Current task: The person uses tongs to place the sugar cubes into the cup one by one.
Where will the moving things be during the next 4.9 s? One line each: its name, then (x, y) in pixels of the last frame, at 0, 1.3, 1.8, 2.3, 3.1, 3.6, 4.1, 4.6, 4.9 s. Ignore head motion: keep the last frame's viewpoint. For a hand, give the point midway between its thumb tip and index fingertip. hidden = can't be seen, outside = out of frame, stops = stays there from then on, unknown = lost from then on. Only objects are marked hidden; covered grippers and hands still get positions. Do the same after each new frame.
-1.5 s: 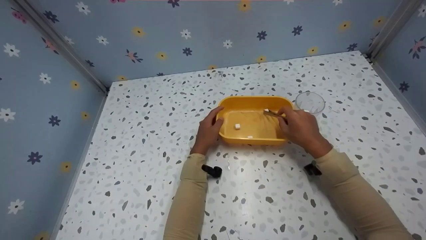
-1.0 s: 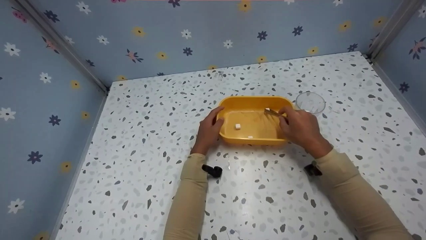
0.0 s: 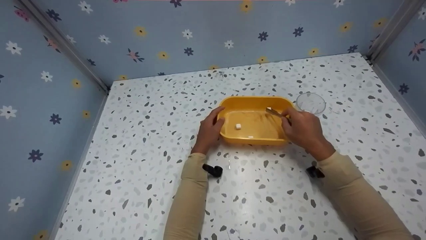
metal tongs: (280, 115) (282, 116) (287, 117) (295, 116) (306, 109) (317, 107) stops
white sugar cube: (269, 109) (271, 109) (276, 109) (281, 106) (292, 99) (303, 97) (306, 101) hidden hidden
right hand: (278, 114) (281, 117) (285, 117) (293, 116) (305, 110) (316, 107) stops

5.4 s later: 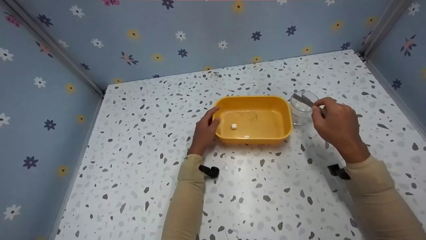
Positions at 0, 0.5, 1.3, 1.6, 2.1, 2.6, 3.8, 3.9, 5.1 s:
metal tongs: (311, 105) (300, 106) (276, 117) (270, 121) (258, 125) (253, 129) (246, 129) stops
right hand: (311, 104) (299, 107) (276, 116) (270, 120) (258, 125) (253, 128) (246, 129) stops

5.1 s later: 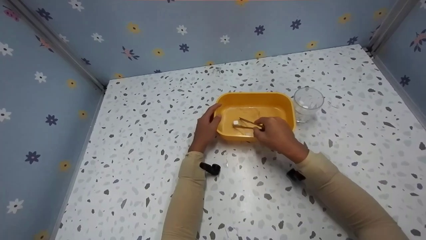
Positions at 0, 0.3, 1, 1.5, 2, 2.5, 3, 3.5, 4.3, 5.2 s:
metal tongs: (250, 125) (250, 125) (252, 123) (255, 122) (263, 115) (269, 111) (274, 107) (285, 105) (310, 101) (320, 102)
white sugar cube: (236, 123) (236, 122) (240, 119) (244, 117) (251, 109) (256, 105) (261, 99) (272, 96) (296, 92) hidden
right hand: (250, 124) (248, 124) (250, 122) (254, 121) (261, 115) (267, 111) (273, 107) (284, 103) (310, 101) (320, 103)

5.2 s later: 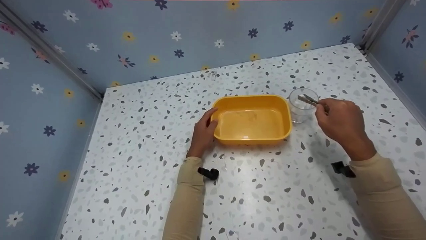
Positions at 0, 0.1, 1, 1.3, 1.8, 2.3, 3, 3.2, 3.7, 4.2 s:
metal tongs: (314, 103) (315, 103) (310, 105) (311, 104) (309, 108) (309, 117) (318, 129) (315, 132) (310, 135) (308, 140)
right hand: (314, 103) (315, 103) (313, 105) (313, 104) (310, 108) (310, 116) (320, 128) (316, 131) (309, 134) (307, 140)

